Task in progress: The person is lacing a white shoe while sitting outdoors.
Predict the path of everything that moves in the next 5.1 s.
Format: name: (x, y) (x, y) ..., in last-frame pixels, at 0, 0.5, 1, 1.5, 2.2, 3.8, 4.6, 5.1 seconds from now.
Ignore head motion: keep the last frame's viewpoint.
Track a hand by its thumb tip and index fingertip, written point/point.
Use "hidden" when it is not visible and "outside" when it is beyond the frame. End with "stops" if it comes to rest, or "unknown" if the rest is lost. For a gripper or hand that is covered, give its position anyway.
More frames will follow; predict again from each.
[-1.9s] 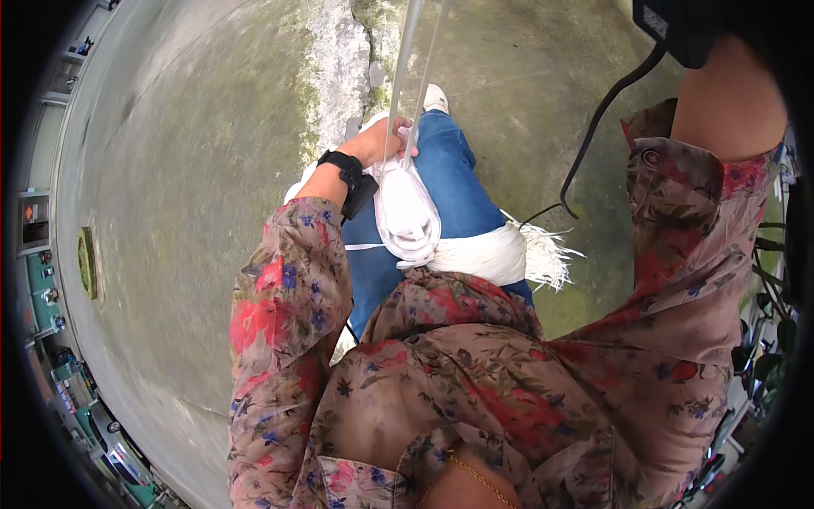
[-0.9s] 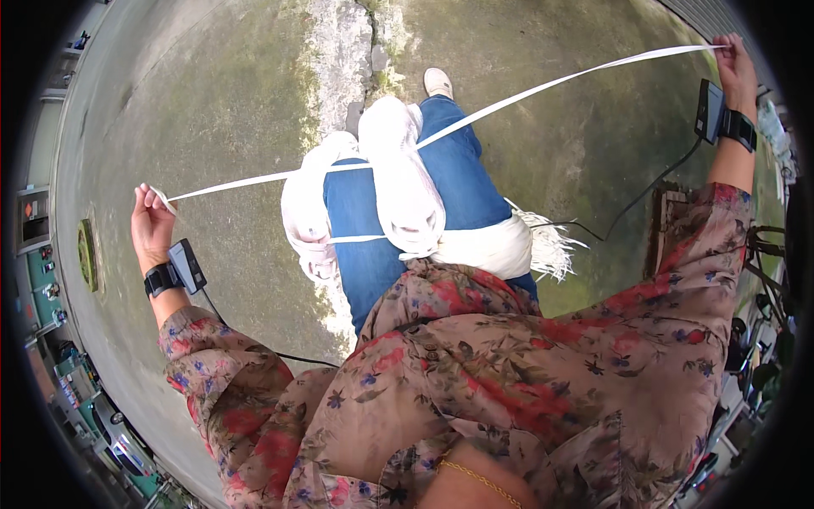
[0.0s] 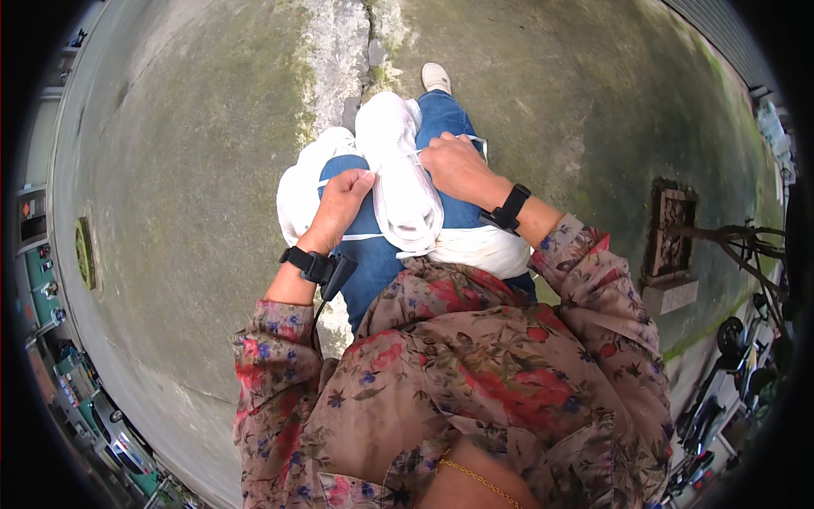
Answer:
white shoelace: (413, 154) (391, 162) (393, 160) (400, 158) (397, 162) (432, 161) (420, 146) (429, 147)
left hand: (371, 178)/(377, 183) (370, 183)/(372, 180) (365, 178)/(364, 183) (373, 180)/(373, 182) (372, 190)/(371, 185) (376, 153)/(375, 150) (364, 159)/(366, 146) (372, 170)/(377, 158)

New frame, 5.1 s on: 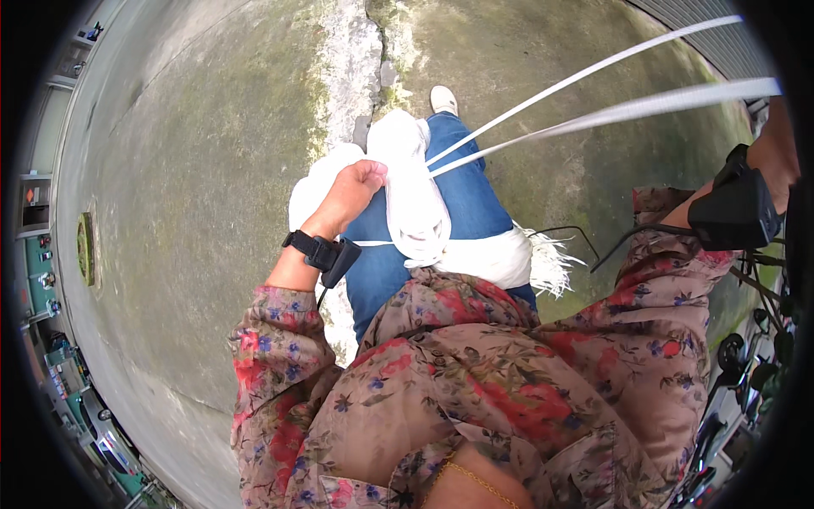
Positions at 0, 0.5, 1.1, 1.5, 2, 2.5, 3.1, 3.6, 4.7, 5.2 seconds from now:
white shoelace: (439, 163) (453, 124) (431, 167) (423, 169) (410, 176) (422, 173) (430, 172) (424, 175) (438, 169) (424, 178)
left hand: (384, 182)/(389, 172) (286, 144)/(299, 160) (315, 179)/(326, 181) (377, 205)/(380, 207) (379, 197)/(374, 202) (386, 199)/(379, 201) (391, 209)/(391, 204) (396, 157)/(400, 156) (407, 198)/(408, 182) (414, 198)/(408, 180)

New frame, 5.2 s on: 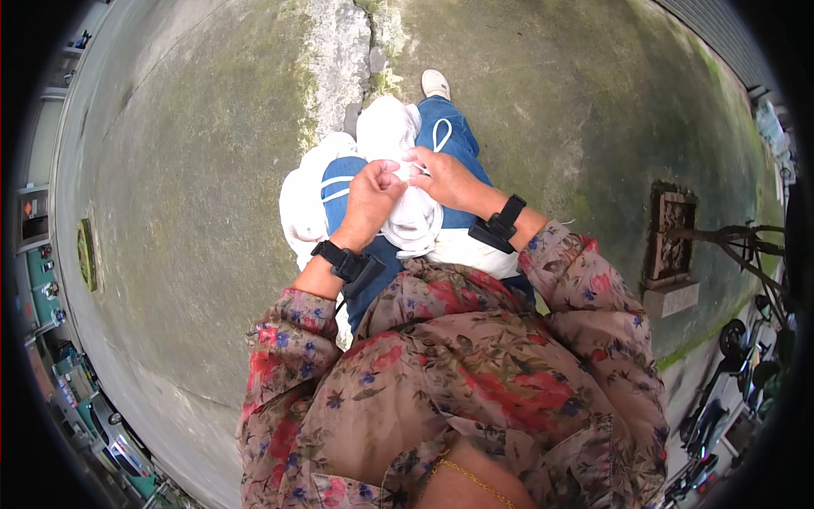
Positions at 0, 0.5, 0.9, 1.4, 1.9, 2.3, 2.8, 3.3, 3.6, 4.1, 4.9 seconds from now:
white shoelace: (413, 165) (434, 152) (418, 161) (408, 161) (404, 159) (409, 167) (408, 176) (412, 175) (422, 180) (425, 174) (424, 170)
white sneaker: (399, 165) (410, 180) (405, 178) (401, 179) stops
left hand: (404, 187)/(397, 168) (426, 151)/(421, 160) (402, 137)/(402, 147) (393, 140)/(393, 148) (384, 183)/(382, 153) (308, 220)/(300, 194) (290, 206)/(289, 200) (351, 160)/(344, 187) (381, 173)/(379, 187) (379, 197)/(372, 195) (381, 199)/(374, 202)
right hand: (412, 179)/(408, 158) (449, 138)/(452, 147) (427, 183)/(431, 185) (415, 181)/(415, 183) (412, 179)/(410, 171) (423, 157)/(430, 166) (485, 148)/(471, 154) (554, 139)/(540, 138) (658, 172)/(652, 167) (446, 146)/(439, 126) (426, 137)/(420, 133)

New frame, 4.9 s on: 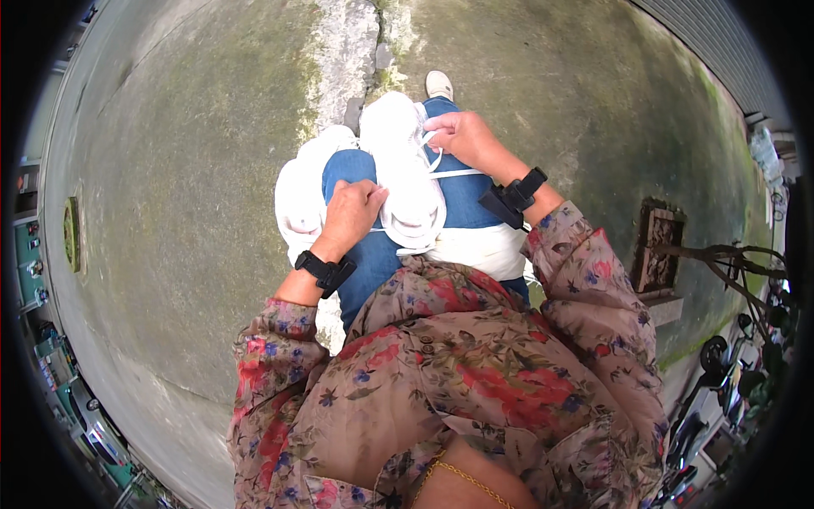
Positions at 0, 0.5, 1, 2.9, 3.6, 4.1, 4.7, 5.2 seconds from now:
white shoelace: (430, 168) (409, 181) (406, 187) (410, 181) (416, 182) (436, 184) (405, 170) (425, 171)
left hand: (384, 194)/(376, 196) (341, 202)/(338, 217) (353, 181)/(352, 180) (395, 173)/(387, 173) (397, 183)/(388, 182) (391, 176)/(395, 171) (389, 200)/(380, 192) (379, 207)/(372, 206)
right hand: (435, 135)/(428, 131) (437, 134)/(435, 123) (441, 195)/(452, 196) (434, 183)/(450, 188) (436, 184)/(448, 187) (495, 199)/(498, 198) (421, 151)/(428, 146) (422, 157)/(424, 159)

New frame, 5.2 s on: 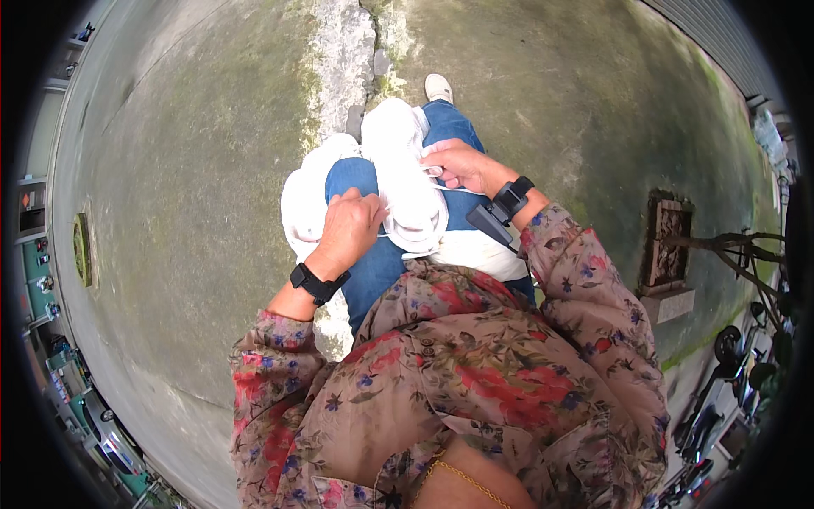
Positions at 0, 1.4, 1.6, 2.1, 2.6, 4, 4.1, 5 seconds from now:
left hand: (381, 213)/(374, 212) (318, 205)/(309, 194) (379, 220)/(377, 210) (217, 164)/(229, 158) (363, 208)/(366, 209) (389, 209)/(380, 204) (388, 211)/(380, 201) (369, 199)/(369, 192)
right hand: (421, 162)/(424, 164) (488, 168)/(496, 157) (472, 175)/(480, 158) (582, 107)/(572, 101) (478, 184)/(475, 183) (437, 198)/(446, 189) (440, 195)/(447, 184) (522, 90)/(504, 91)

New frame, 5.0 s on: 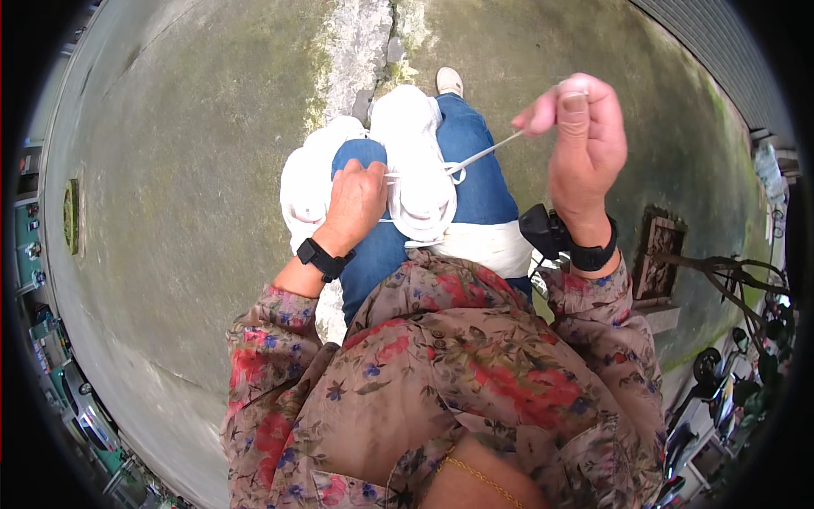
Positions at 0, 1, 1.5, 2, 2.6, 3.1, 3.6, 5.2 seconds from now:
white shoelace: (448, 171) (404, 172) (430, 137) (427, 168) (434, 170) (420, 177) (418, 181) (425, 163)
left hand: (380, 182)/(381, 175) (372, 177)/(372, 170) (452, 200)/(464, 190) (306, 143)/(315, 135) (404, 201)/(397, 186) (381, 199)/(386, 203) (387, 194)/(386, 194) (363, 118)/(361, 118)
right hand: (569, 92)/(549, 90) (429, 167)/(436, 178) (592, 37)/(565, 66) (486, 168)/(487, 170) (466, 191)/(464, 188) (453, 193)/(453, 186) (453, 197)/(453, 193) (477, 131)/(481, 103)

